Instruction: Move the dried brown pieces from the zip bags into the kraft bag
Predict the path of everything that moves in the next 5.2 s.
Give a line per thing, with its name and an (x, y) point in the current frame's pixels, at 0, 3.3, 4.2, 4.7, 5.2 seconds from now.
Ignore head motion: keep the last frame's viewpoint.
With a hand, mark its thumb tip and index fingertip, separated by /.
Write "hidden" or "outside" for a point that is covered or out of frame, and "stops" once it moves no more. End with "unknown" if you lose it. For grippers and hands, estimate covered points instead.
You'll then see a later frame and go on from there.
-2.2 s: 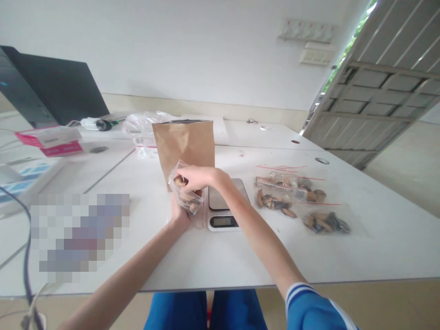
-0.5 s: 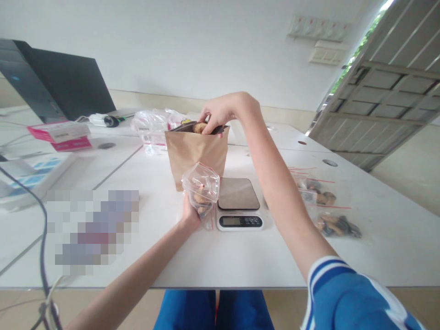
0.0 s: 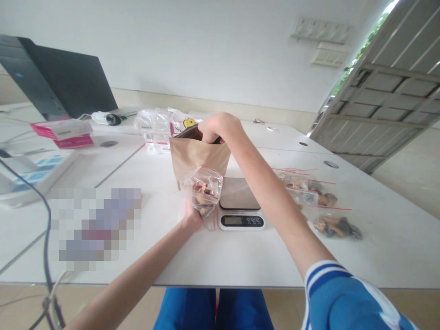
handful of dried brown pieces: hidden (208, 187) (225, 109) (211, 122) (206, 109)
right hand: (203, 152)/(207, 147) (205, 204)/(201, 193) (212, 110)/(215, 105) (209, 128)/(202, 121) (204, 115)/(198, 106)

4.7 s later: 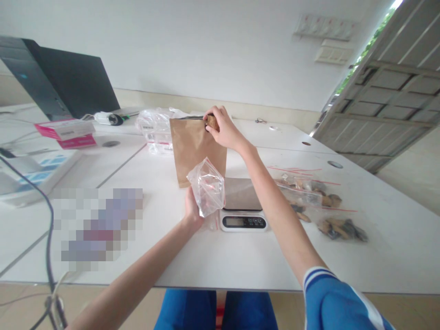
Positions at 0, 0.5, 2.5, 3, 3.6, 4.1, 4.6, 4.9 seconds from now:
clear zip bag: (207, 188) (207, 189) (201, 191) (203, 189) (205, 187) (214, 189) (201, 202) (194, 210)
handful of dried brown pieces: (212, 122) (207, 109) hidden hidden hidden hidden hidden hidden
dried brown piece: hidden hidden hidden hidden hidden (221, 196) (237, 184) (237, 169)
left hand: (198, 182)/(208, 183) (199, 184)/(208, 182) (189, 183)/(198, 178) unknown
right hand: (210, 128)/(203, 120) (205, 114)/(199, 106) (222, 181)/(211, 197) (205, 215)/(201, 206) (200, 209)/(207, 194) (223, 195)/(221, 197) (235, 188)/(229, 190) (234, 170)/(229, 171)

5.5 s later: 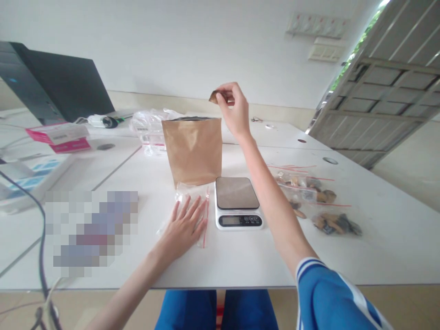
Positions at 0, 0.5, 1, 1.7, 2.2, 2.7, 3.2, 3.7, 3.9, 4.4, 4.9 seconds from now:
clear zip bag: (188, 214) (188, 214) (188, 210) (181, 199) stops
clear zip bag: (294, 206) (294, 206) (288, 201) (293, 195) (277, 153) (252, 143) (237, 152) (243, 161) (244, 164) (208, 172) (210, 190)
left hand: (204, 219)/(207, 201) (203, 220)/(203, 208) (202, 214)/(199, 205) (197, 153)/(200, 136) (204, 123)/(204, 122) (245, 110)/(251, 132) (232, 121)/(237, 139) (229, 154)/(223, 172) (216, 157)/(214, 179) (190, 176)/(207, 171) (198, 185)/(209, 185)
right hand: (218, 96)/(212, 92) (206, 116)/(201, 120) (276, 184)/(271, 186) (292, 177)/(292, 180) (284, 125)/(288, 123) (250, 98)/(245, 113) (227, 125)/(237, 137) (246, 136)/(260, 142) (250, 137)/(263, 141) (214, 151)/(225, 154) (218, 181)/(221, 188)

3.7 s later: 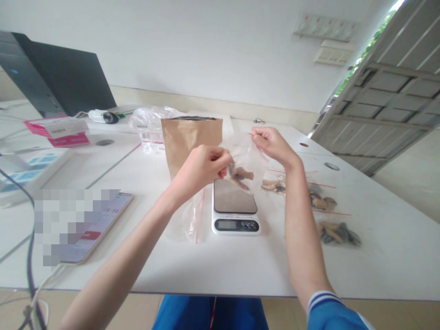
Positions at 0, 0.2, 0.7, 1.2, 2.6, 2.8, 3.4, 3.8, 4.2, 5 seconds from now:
clear zip bag: (242, 167) (242, 171) (205, 175) (207, 193) (208, 196) (210, 197) (208, 195) (205, 195) (203, 198) (206, 193)
handful of dried brown pieces: hidden hidden hidden hidden hidden hidden hidden (208, 190) (206, 175) (204, 109)
left hand: (228, 157)/(221, 176) (214, 160)/(211, 183) (187, 178)/(205, 174) (195, 187)/(206, 187) (195, 191)/(206, 185) (197, 189)/(208, 183) (195, 191)/(207, 187) (194, 191)/(206, 190) stops
right hand: (247, 139)/(261, 146) (251, 140)/(264, 145) (212, 154)/(225, 157) (216, 184)/(218, 192) (205, 203)/(201, 191) (208, 204)/(200, 192) (205, 199)/(200, 195) (203, 205)/(200, 201) (199, 183)/(198, 181) (202, 115)/(197, 112)

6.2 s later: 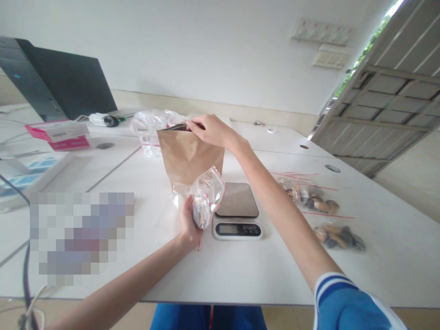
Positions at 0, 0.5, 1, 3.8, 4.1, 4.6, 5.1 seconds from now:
clear zip bag: (206, 197) (207, 201) (211, 204) (204, 206) (208, 201) stops
handful of dried brown pieces: hidden hidden hidden (208, 187) (216, 149) (192, 107) (192, 114)
right hand: (185, 121)/(192, 136) (208, 171)/(208, 183) (212, 225)/(206, 208) (199, 201)/(196, 199) (206, 149)/(203, 152) (181, 106)/(186, 108) (181, 117)/(184, 113)

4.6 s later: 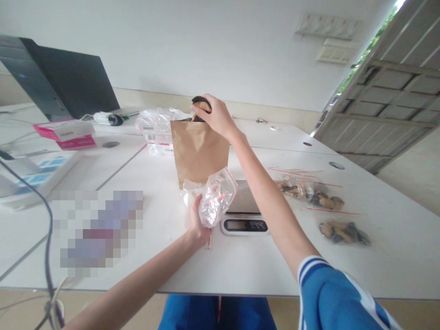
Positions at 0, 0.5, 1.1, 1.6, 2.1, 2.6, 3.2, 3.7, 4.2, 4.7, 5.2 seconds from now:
clear zip bag: (217, 198) (218, 199) (217, 197) (213, 195) (238, 204) (229, 211) (191, 210) (195, 215) (192, 211) (189, 205) (189, 205)
clear zip bag: (294, 188) (294, 188) (294, 188) (294, 188) (294, 188) (294, 188) (294, 188) (294, 188) (291, 187) (284, 175) (251, 143)
left hand: (202, 194)/(215, 188) (202, 195)/(214, 189) (203, 194)/(214, 189) (204, 192)/(213, 183) (223, 193)/(221, 179) (219, 179)/(220, 186) (184, 183)/(172, 176) (202, 217)/(202, 200) (199, 212)/(199, 215) (270, 169)/(278, 174) (258, 115)/(254, 134)
right hand: (190, 105)/(195, 107) (190, 115)/(192, 111) (192, 118)/(194, 119) (213, 153)/(219, 158) (242, 170)/(244, 175) (250, 178)/(248, 181) (248, 215)/(242, 213) (327, 206)/(317, 204) (277, 178)/(277, 174) (282, 155)/(286, 156) (254, 114)/(254, 124)

